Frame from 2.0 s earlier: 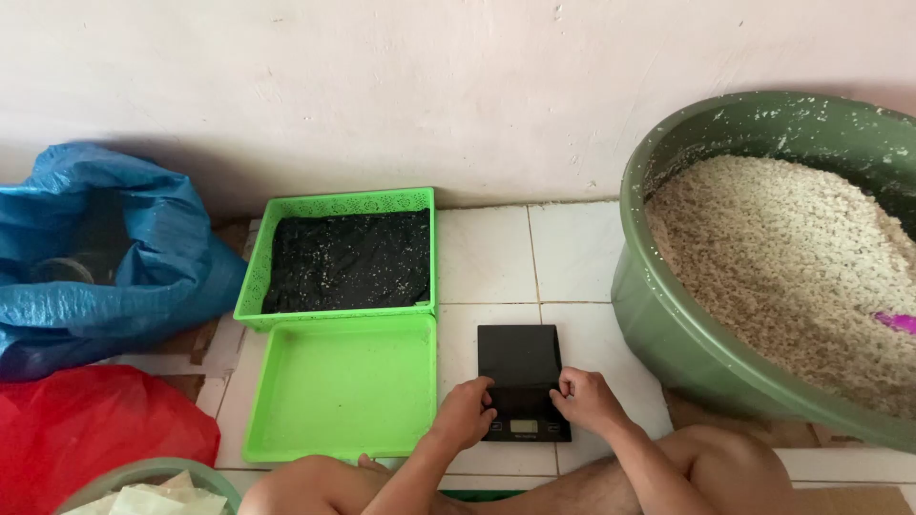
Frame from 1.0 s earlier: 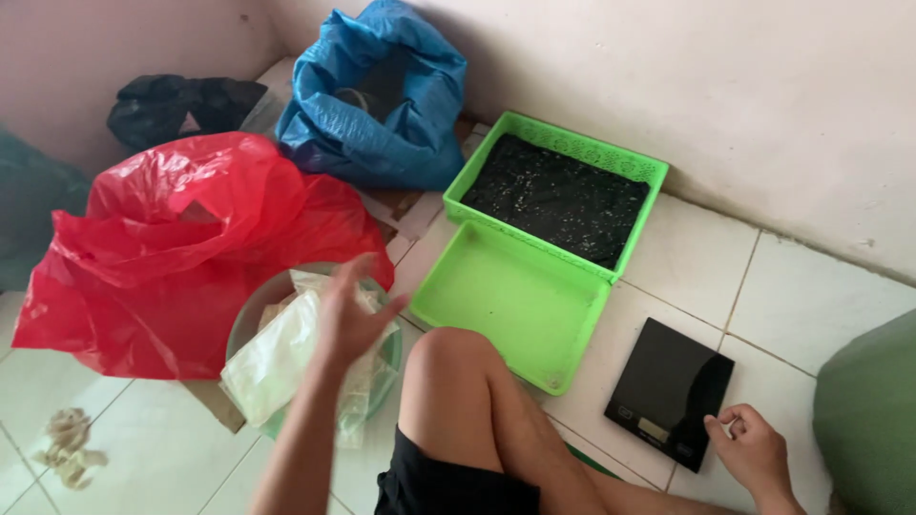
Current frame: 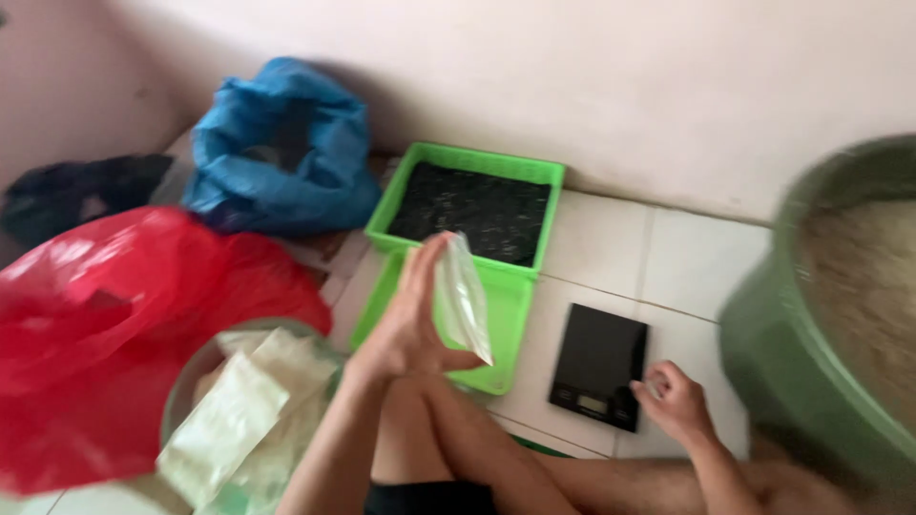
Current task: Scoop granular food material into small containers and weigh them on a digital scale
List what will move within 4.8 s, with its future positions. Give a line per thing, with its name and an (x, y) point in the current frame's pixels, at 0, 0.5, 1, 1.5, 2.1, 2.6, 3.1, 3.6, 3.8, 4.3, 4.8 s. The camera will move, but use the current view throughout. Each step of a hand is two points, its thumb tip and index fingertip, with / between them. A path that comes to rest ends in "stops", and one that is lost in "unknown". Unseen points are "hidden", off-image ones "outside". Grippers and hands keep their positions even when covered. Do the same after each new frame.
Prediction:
clear plastic zip bag: (462, 299) (622, 368) (628, 397) (631, 380) (629, 389) (634, 383) (631, 370) (626, 366) (610, 363) outside outside
left hand: (478, 356)/(447, 237) (636, 419)/(644, 334) (634, 428)/(648, 340) (619, 418)/(634, 333) (617, 430)/(637, 354) (628, 420)/(640, 350) (636, 401)/(630, 331) (634, 406)/(623, 323) (627, 405)/(608, 314) outside outside
right hand: (637, 388)/(649, 382) (614, 451)/(645, 351) (612, 424)/(638, 348) (651, 410)/(667, 335) (650, 376)/(656, 355) (658, 375)/(661, 363) (642, 390)/(670, 343) (637, 399)/(663, 353) (690, 394)/(723, 361) outside outside

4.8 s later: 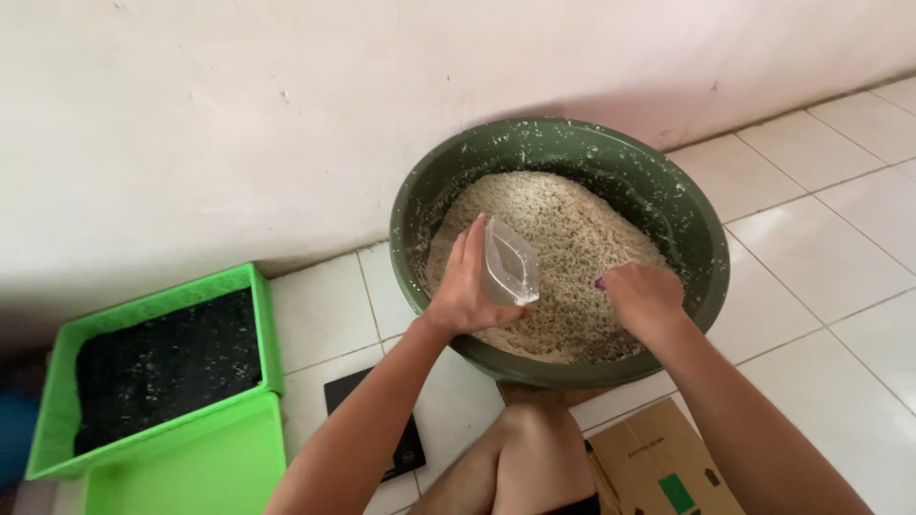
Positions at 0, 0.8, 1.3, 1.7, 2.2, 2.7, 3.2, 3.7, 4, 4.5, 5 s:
clear plastic zip bag: (510, 265) (498, 266) (491, 262) (484, 261) (482, 258) (495, 265) stops
purple plastic scoop: (601, 283) (592, 287) (578, 268) (570, 234) (582, 255) (577, 274) (582, 304) (594, 307) (609, 299) (595, 301) (550, 232)
left hand: (527, 315)/(482, 213) (521, 313)/(469, 227) (520, 307)/(463, 224) (518, 301)/(457, 220) (510, 301)/(449, 224) (517, 311)/(463, 227) (513, 316)/(466, 229) (512, 312)/(464, 227) (512, 310)/(461, 228) (516, 312)/(464, 226) (518, 318)/(447, 218)
right hand: (624, 293)/(632, 304) (613, 298)/(630, 328) (587, 272)/(605, 291) (586, 249)/(594, 257) (620, 269)/(630, 290) (607, 287)/(624, 306) (596, 311)/(623, 334) (594, 307)/(622, 327) (643, 310)/(657, 325) (632, 307)/(645, 334) (603, 274)/(596, 259)

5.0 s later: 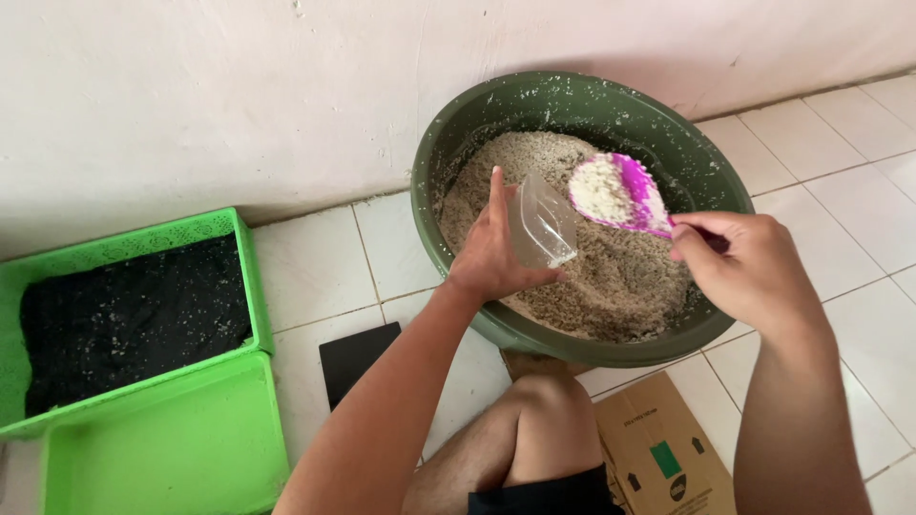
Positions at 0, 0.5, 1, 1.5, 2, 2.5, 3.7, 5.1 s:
purple plastic scoop: (618, 193) (558, 218) (622, 239) (593, 242) (631, 198) (559, 205) (611, 246) (641, 295)
right hand: (682, 242)/(670, 226) (601, 248)/(601, 249) (687, 261)/(679, 244) (618, 254)/(620, 263) (692, 236)/(678, 227) (614, 246)/(604, 227) (640, 264)/(638, 262) (662, 278)/(684, 309)

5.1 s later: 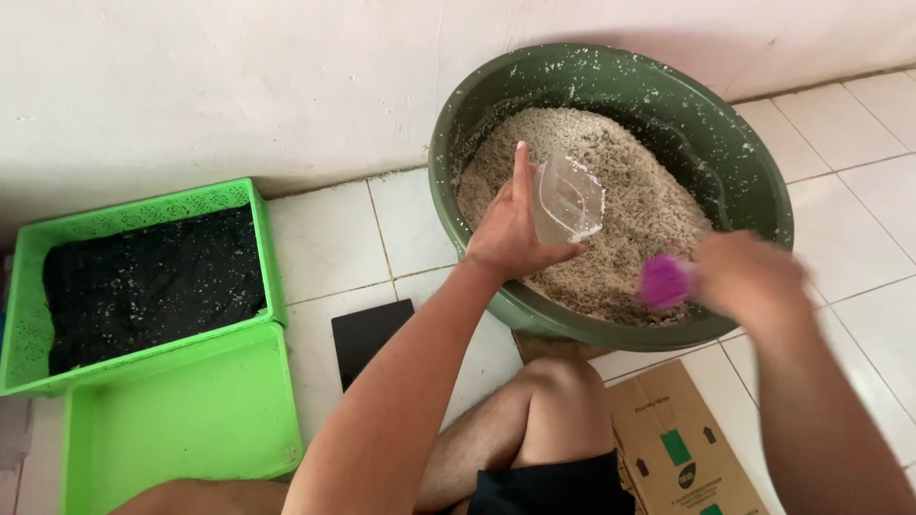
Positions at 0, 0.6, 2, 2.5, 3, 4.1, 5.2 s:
purple plastic scoop: (664, 282) (624, 257) (626, 172) (586, 251) (631, 225) (633, 234) (649, 182)
right hand: (688, 265)/(708, 297) (670, 274)/(665, 274) (692, 201)/(680, 193) (603, 261)/(601, 264) (680, 256)/(669, 248) (686, 256)/(681, 273) (710, 231)/(713, 207)

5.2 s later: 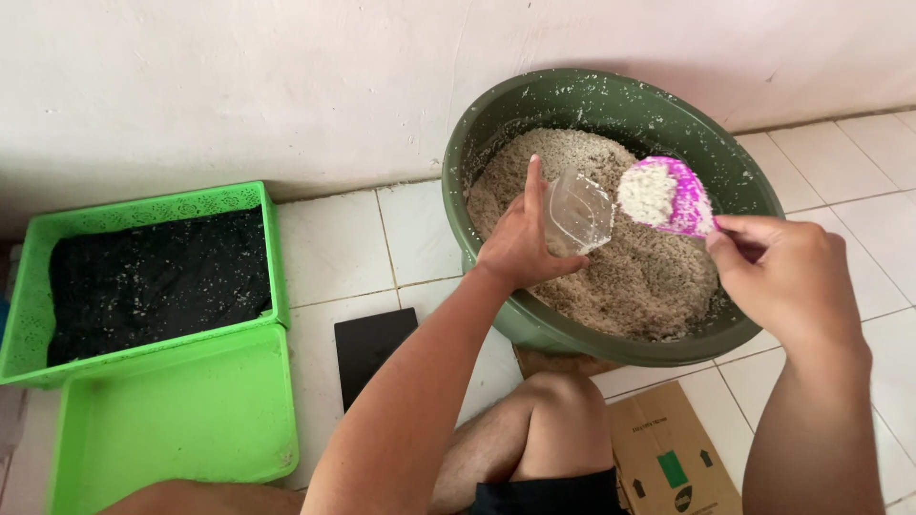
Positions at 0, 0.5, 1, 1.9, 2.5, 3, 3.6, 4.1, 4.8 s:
clear plastic zip bag: (578, 216) (572, 214) (585, 221) (570, 210) (566, 208) (567, 205) (529, 217) (547, 214) (609, 164)
purple plastic scoop: (664, 196) (626, 195) (622, 206) (602, 251) (652, 211) (602, 190) (625, 232) (614, 231) (608, 266)
left hand: (582, 263)/(531, 159) (576, 260)/(530, 159) (584, 269)/(532, 154) (574, 255)/(528, 149) (567, 257)/(520, 147) (570, 253)/(517, 148) (523, 180)/(524, 175) (539, 164)/(543, 175) (580, 100)/(589, 111)
right hand: (723, 245)/(726, 222) (685, 234)/(678, 218) (675, 244)/(672, 221) (626, 266)/(628, 273) (702, 252)/(697, 236) (666, 231)/(656, 214) (672, 270)/(668, 251) (664, 270)/(663, 255) (647, 258)/(655, 241)

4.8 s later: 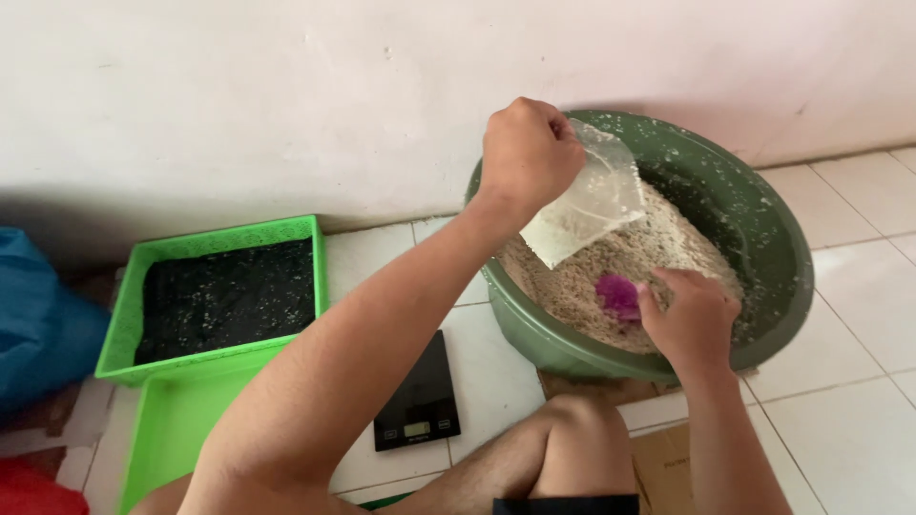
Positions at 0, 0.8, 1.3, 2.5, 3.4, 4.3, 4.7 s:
clear plastic zip bag: (590, 197) (381, 301) (385, 363) (395, 368) (376, 371) (397, 370) (399, 372)
left hand: (560, 144)/(569, 153) (327, 269)/(338, 277) (344, 364)/(347, 363) (353, 389)/(356, 376) (351, 391)/(349, 393) (356, 384)/(360, 384) (360, 391)/(361, 386)
right hand: (643, 286)/(653, 271) (428, 295)/(432, 295) (416, 367)/(417, 366) (419, 369)/(415, 360) (400, 364)/(397, 367) (420, 365)/(419, 368) (424, 373)/(424, 371)

